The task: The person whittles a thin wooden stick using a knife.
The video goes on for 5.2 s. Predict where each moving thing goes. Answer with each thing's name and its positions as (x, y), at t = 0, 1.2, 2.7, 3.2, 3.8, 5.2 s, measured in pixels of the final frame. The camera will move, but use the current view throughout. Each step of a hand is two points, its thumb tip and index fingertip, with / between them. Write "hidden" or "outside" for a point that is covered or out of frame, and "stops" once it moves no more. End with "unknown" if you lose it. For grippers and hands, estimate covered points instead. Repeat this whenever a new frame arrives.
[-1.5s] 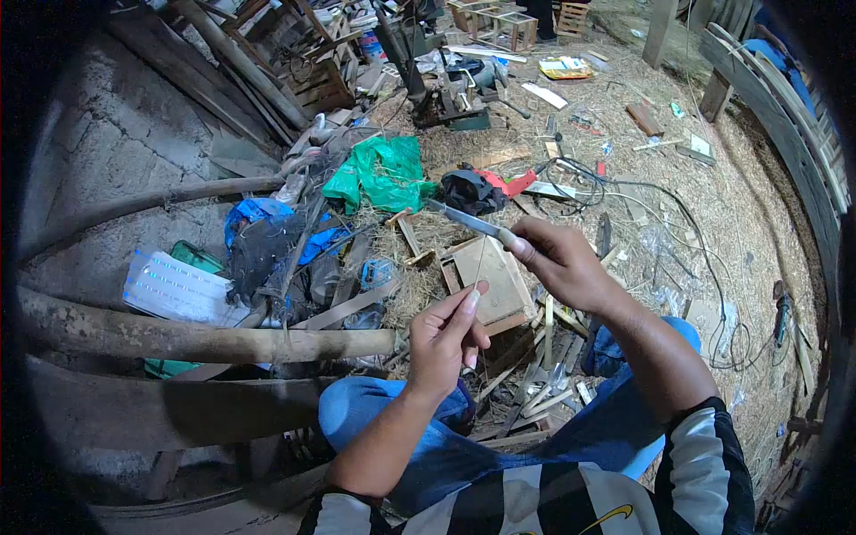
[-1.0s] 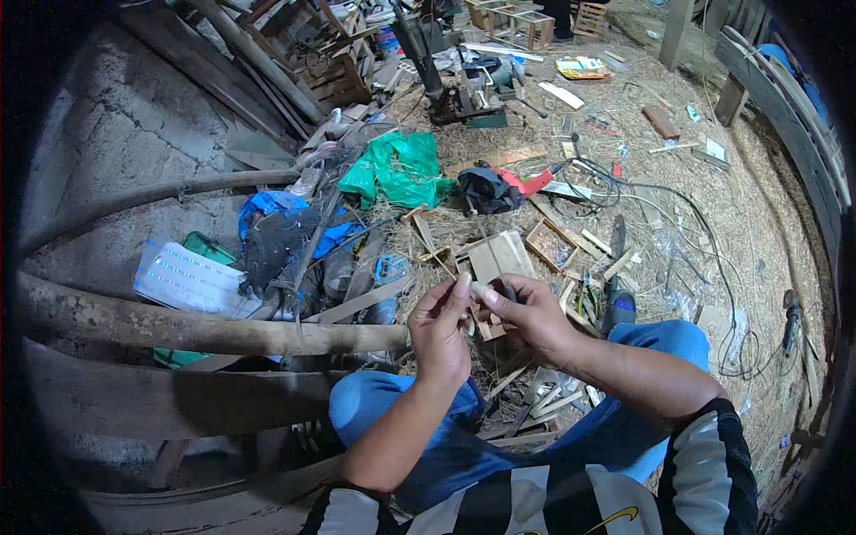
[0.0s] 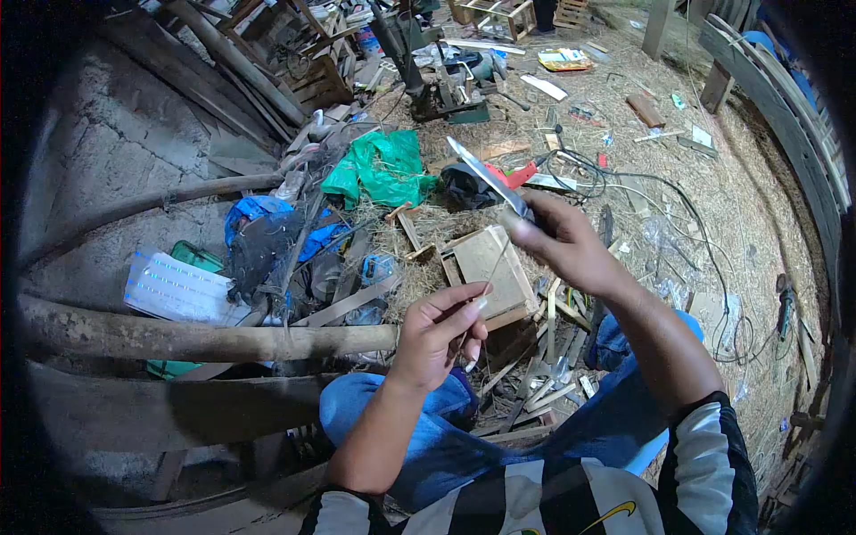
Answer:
small knife with steel blade: (504, 193) (464, 291) (477, 264) (486, 243) (495, 207) (469, 281)
thin wooden stick: (483, 297) (464, 287) (463, 287) (470, 292) (463, 286) (473, 292)
left hand: (472, 307)/(486, 288) (461, 307)/(468, 275) (461, 306)/(461, 269) (465, 306)/(468, 271) (458, 301)/(459, 270) (467, 310)/(468, 273)
right hand: (507, 230)/(513, 225) (503, 297)/(496, 273) (503, 266)/(506, 253) (510, 248)/(514, 236) (519, 220)/(524, 222) (497, 283)/(498, 268)

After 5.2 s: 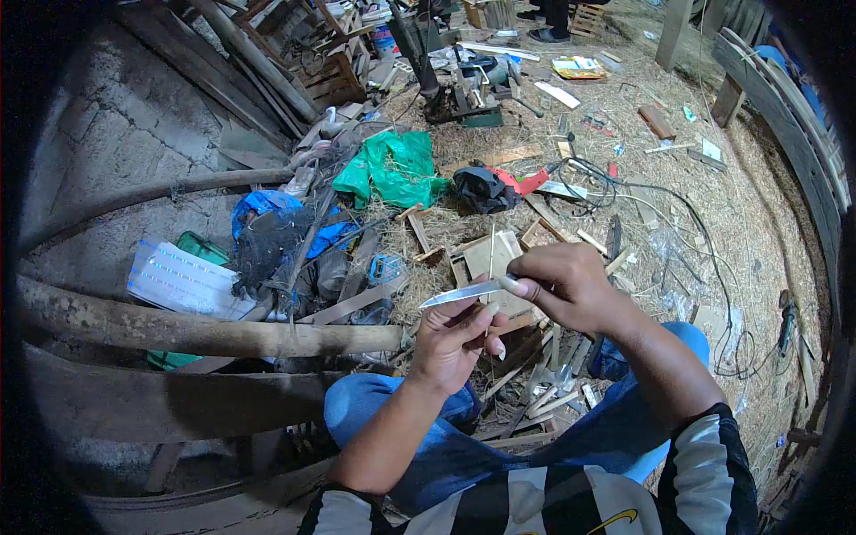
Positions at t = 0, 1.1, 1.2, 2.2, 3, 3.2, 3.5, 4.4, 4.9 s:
small knife with steel blade: (487, 286) (499, 260) (502, 247) (526, 219) (481, 297) (497, 262) (482, 292) (495, 260) (500, 256)
thin wooden stick: (490, 297) (485, 295) (486, 295) (505, 306) (482, 287) (479, 286) (483, 289) (477, 293) (492, 307)
left hand: (483, 315)/(486, 278) (481, 310)/(481, 279) (481, 312)/(482, 281) (501, 320)/(503, 291) (484, 308)/(487, 285) (480, 306)/(485, 286) (484, 306)/(487, 285) (481, 304)/(482, 284) (494, 312)/(497, 291)
right hand: (514, 289)/(516, 274) (522, 263)/(526, 254) (523, 259)/(526, 250) (514, 245)/(512, 253) (510, 296)/(513, 282) (522, 265)/(526, 254) (511, 293)/(518, 281) (515, 267)/(522, 261) (521, 258)/(524, 251)

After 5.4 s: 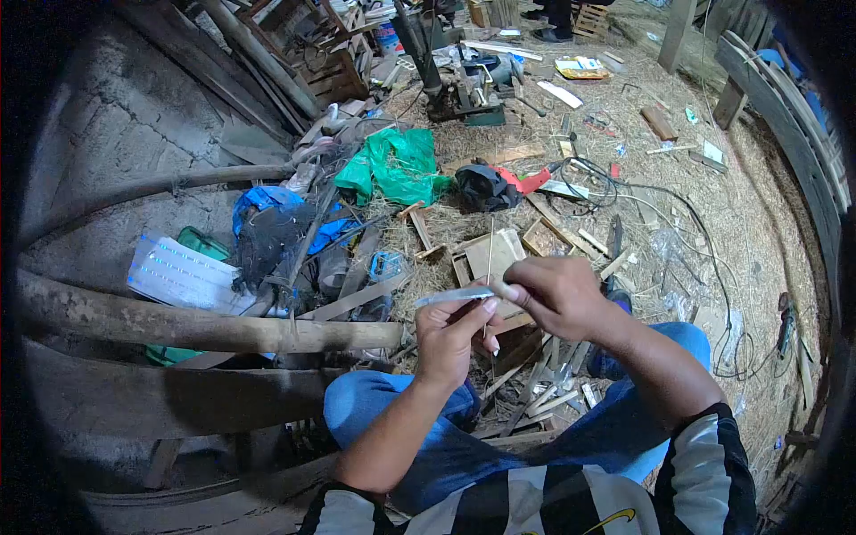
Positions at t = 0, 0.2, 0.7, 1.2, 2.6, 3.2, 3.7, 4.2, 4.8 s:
small knife with steel blade: (481, 292) (485, 295) (511, 242) (504, 256) (519, 232) (520, 231) (497, 269) (502, 261) (521, 235)
thin wooden stick: (487, 289) (492, 288) (483, 291) (487, 291) (485, 299) (490, 301) (486, 296) (484, 298) (500, 310)
left hand: (489, 303)/(492, 283) (492, 304)/(497, 286) (485, 302)/(487, 281) (489, 300)/(490, 281) (490, 305)/(495, 275) (494, 307)/(497, 271) (489, 301)/(493, 271) (487, 304)/(490, 269) (506, 320)/(510, 270)
right hand: (510, 290)/(517, 280) (510, 296)/(515, 284) (527, 248)/(533, 247) (524, 257)/(529, 250) (536, 239)/(546, 239) (535, 243)/(548, 245) (519, 272)/(533, 266) (523, 267)/(531, 260) (538, 241)/(552, 243)

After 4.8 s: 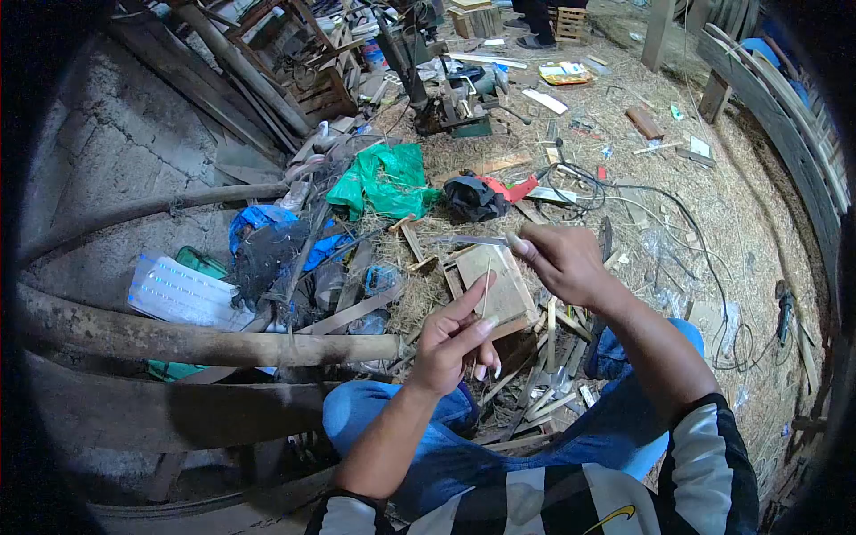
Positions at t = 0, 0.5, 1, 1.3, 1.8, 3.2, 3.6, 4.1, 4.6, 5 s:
small knife with steel blade: (500, 242) (480, 271) (478, 278) (502, 229) (498, 242) (472, 293) (496, 246) (500, 231) (500, 225) (470, 291)
thin wooden stick: (481, 314) (474, 312) (476, 313) (481, 309) (485, 302) (471, 307) (469, 303) (476, 305) (482, 294) (470, 283)
left hand: (487, 323)/(490, 276) (477, 314)/(475, 272) (482, 319)/(478, 275) (484, 319)/(485, 275) (488, 313)/(492, 280) (478, 309)/(478, 278) (471, 308)/(477, 278) (478, 312)/(483, 282) (482, 310)/(490, 287) (465, 305)/(476, 278)
right hand: (515, 246)/(531, 248) (500, 273)/(514, 266) (499, 279)/(512, 272) (515, 240)/(527, 241) (507, 253)/(516, 254) (495, 294)/(509, 286) (509, 253)/(521, 250) (507, 246)/(523, 249) (511, 239)/(518, 241) (498, 292)/(505, 280)

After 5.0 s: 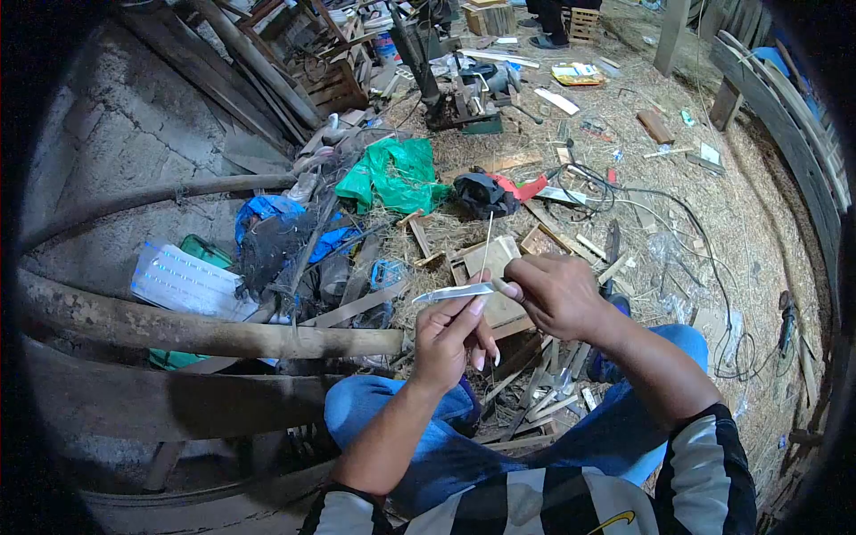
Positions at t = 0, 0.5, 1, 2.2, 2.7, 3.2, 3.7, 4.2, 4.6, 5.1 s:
small knife with steel blade: (481, 289) (479, 289) (498, 254) (487, 272) (484, 279) (520, 204) (523, 254) (483, 285) (494, 269) (482, 280)
thin wooden stick: (481, 281) (479, 278) (473, 280) (483, 283) (476, 288) (489, 291) (512, 294) (480, 308) (474, 304) (473, 306)
left hand: (475, 302)/(487, 275) (475, 300)/(479, 273) (474, 295)/(478, 273) (474, 297)/(487, 277) (468, 299)/(484, 278) (479, 303)/(496, 280) (506, 307)/(511, 294) (479, 298)/(485, 271) (467, 295)/(482, 267) (467, 298)/(482, 265)
right hand: (509, 291)/(517, 279) (507, 289)/(520, 281) (516, 261)/(529, 254) (509, 274)/(520, 269) (507, 278)/(516, 271) (534, 222)/(539, 232) (508, 268)/(526, 285) (507, 288)/(524, 283) (514, 270)/(528, 266) (505, 287)/(519, 283)

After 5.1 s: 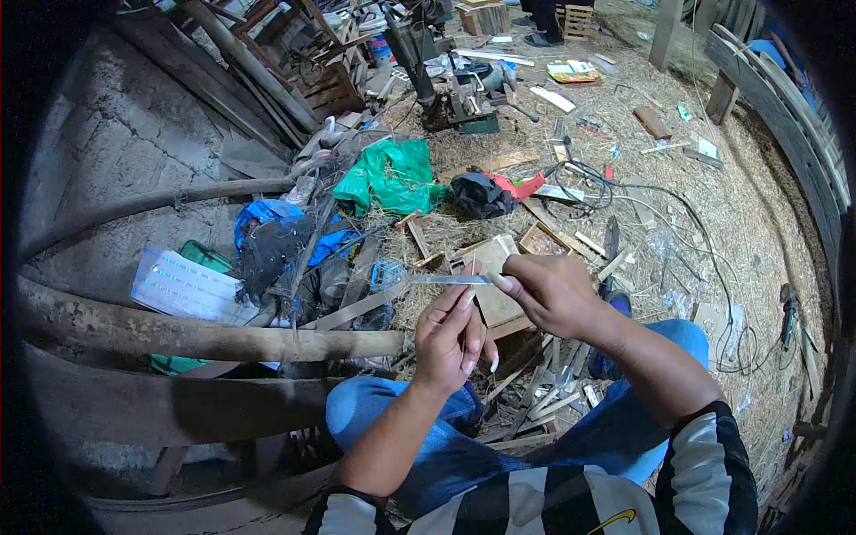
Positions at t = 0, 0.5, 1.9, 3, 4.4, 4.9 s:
small knife with steel blade: (479, 280) (516, 231) (558, 193) (514, 245) (491, 293) (509, 239)
thin wooden stick: (469, 305) (473, 302) (521, 270) (450, 282) (486, 306) (483, 284)
left hand: (463, 298)/(478, 264) (469, 300)/(476, 264) (500, 303)/(508, 309) (423, 277)/(426, 272) (486, 307)/(506, 299) (481, 299)/(503, 292)
right hand: (501, 285)/(516, 281) (531, 237)/(547, 242) (543, 216)/(551, 238) (498, 279)/(511, 290) (519, 290)/(519, 280) (533, 246)/(540, 237)

